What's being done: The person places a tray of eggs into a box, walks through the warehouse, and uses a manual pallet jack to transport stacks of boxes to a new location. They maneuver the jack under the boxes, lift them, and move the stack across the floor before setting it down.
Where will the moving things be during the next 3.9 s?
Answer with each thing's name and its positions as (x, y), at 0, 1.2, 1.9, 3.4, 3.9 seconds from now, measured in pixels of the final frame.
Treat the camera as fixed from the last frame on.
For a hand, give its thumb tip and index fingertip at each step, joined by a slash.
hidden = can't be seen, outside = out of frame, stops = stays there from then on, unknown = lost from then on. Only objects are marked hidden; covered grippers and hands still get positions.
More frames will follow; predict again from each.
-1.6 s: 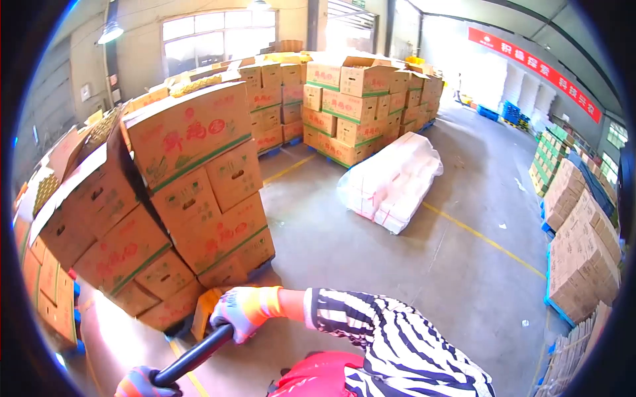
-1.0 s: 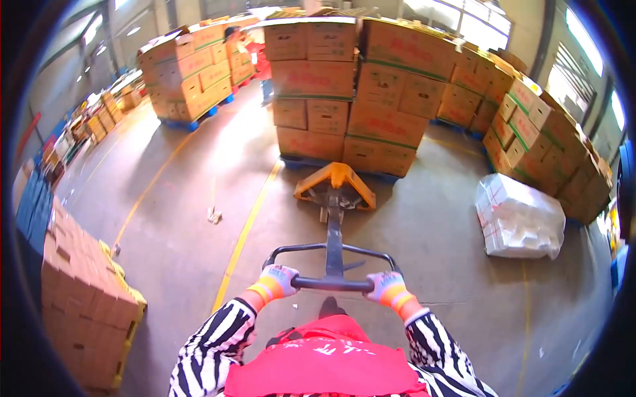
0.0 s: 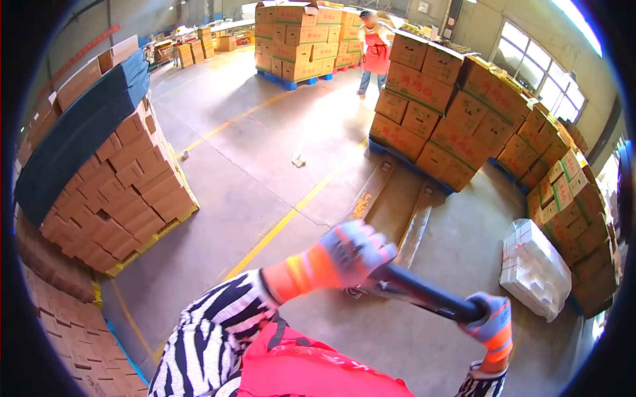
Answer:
yellow manual pallet jack: (376, 256) (250, 235) (229, 129) hidden hidden
left hand: (378, 272)/(384, 255) (236, 185)/(244, 183) (215, 133)/(213, 137) (163, 101)/(161, 104) (184, 68)/(182, 71)
right hand: (459, 317)/(466, 309) (244, 260)/(251, 264) (243, 124)/(245, 126) (233, 57)/(232, 58) (241, 62)/(238, 63)

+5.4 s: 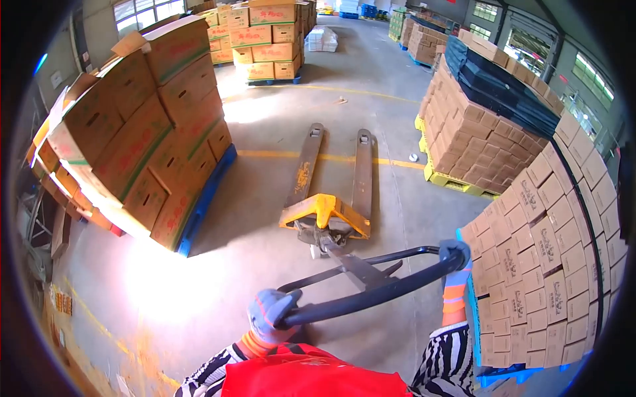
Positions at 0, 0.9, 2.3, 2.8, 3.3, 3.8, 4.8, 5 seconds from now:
yellow manual pallet jack: (325, 216) (290, 360) (452, 199) (437, 143) (392, 94) (336, 71) (259, 51) (258, 48)
left hand: (304, 307)/(297, 298) (263, 262)/(256, 249) (466, 146)/(459, 142) (455, 115)/(452, 110) (391, 77)/(388, 76) (336, 60)/(333, 55) (247, 46)/(244, 45) (240, 47)/(238, 47)
right hand: (443, 252)/(449, 245) outside (526, 181)/(528, 180) (478, 105)/(477, 105) (416, 66)/(416, 67) (337, 43)/(337, 45) (296, 37)/(296, 36) (287, 35)/(288, 35)

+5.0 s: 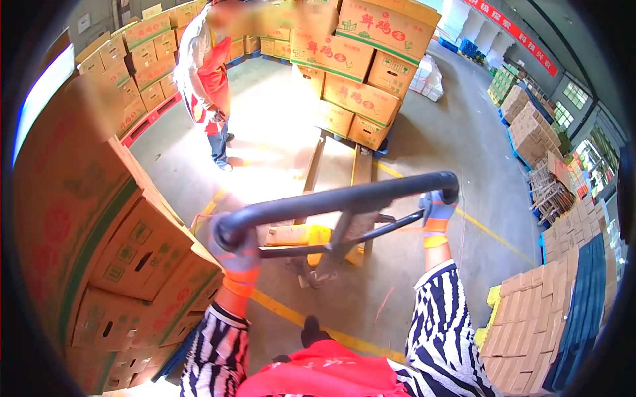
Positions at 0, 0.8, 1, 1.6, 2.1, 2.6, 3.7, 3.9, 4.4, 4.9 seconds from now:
yellow manual pallet jack: (318, 243) (322, 136) (304, 116) (287, 85) (289, 83) (297, 72) (333, 65) (333, 69) (324, 53) (338, 61)
left hand: (247, 220)/(237, 219) (248, 71)/(245, 71) (259, 56)/(256, 55) (276, 51)/(273, 51) (280, 47)/(280, 45) (271, 59)/(269, 57) (304, 29)/(303, 29) (312, 26)/(310, 25) (317, 28)/(315, 26) (312, 34)/(312, 30)
right hand: (431, 184)/(434, 185) (369, 80)/(375, 80) (367, 68)/(373, 68) (373, 67)/(370, 73) (357, 71)/(360, 73) (375, 79)/(377, 79) (376, 48)/(380, 48) (380, 46)/(383, 47) (384, 48)/(385, 48) (378, 52)/(382, 51)

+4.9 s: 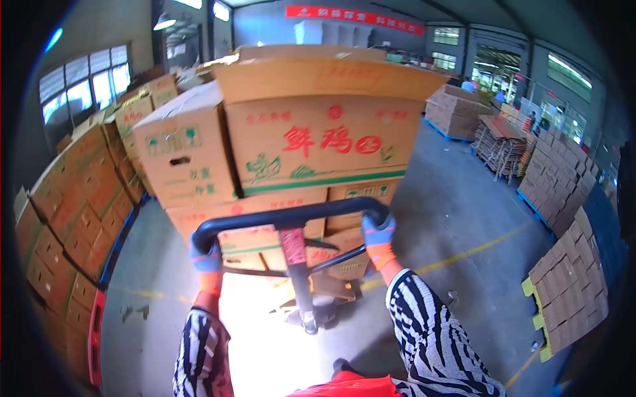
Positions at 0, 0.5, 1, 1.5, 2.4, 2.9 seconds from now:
yellow manual pallet jack: (313, 290) (360, 272) (311, 331) (298, 360) (313, 346) (303, 366)
stack of egg boxes on a blue pallet: (288, 179) (288, 179) (288, 179) (288, 190) (286, 223) (283, 220)
left hand: (213, 237)/(208, 231) (248, 237)/(239, 229) (240, 305)/(232, 304) outside outside outside
right hand: (363, 215)/(367, 208) (354, 237)/(335, 196) (350, 307)/(356, 294) outside outside outside

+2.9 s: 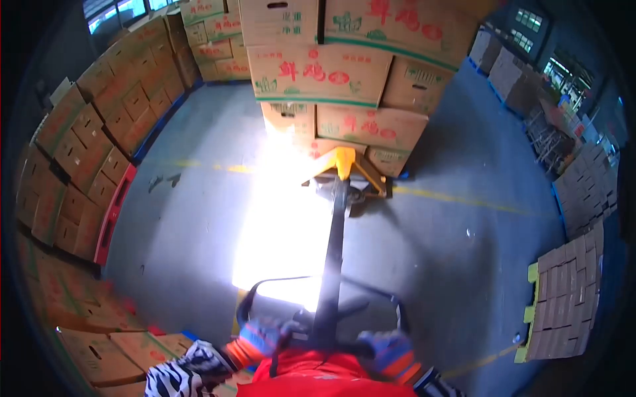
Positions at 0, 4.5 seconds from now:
yellow manual pallet jack: (344, 171) (374, 177)
left hand: (290, 338)/(287, 331) (338, 368)/(332, 365)
right hand: (360, 356)/(363, 341) (365, 369)/(362, 363)

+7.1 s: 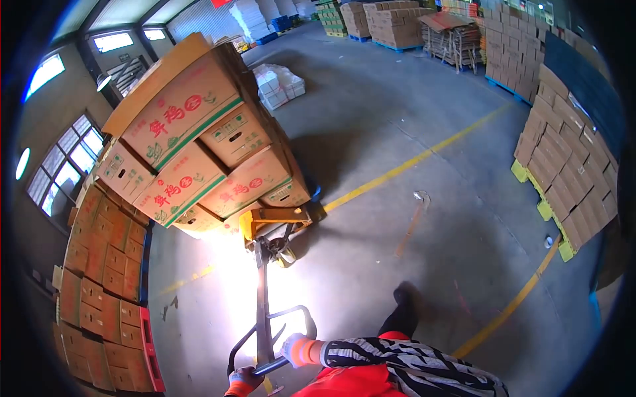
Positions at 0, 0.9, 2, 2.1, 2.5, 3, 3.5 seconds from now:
yellow manual pallet jack: (260, 228) (308, 186) (313, 163) (308, 167) (309, 197) (316, 250) (259, 316)
stack of egg boxes on a blue pallet: (204, 154) (265, 103) (256, 86) (247, 91) (230, 106) (209, 136) (148, 196)
left hand: (265, 375)/(257, 374) (355, 305)/(341, 311) (414, 258)/(403, 268) (417, 271)/(408, 282) (420, 299)/(411, 309) (441, 332)/(430, 335) outside
right hand: (296, 360)/(293, 353) (372, 249)/(366, 249) (412, 218)/(403, 219) (420, 224)/(411, 224) (432, 245)/(422, 243) (455, 272)/(444, 265) (394, 188)/(383, 178)

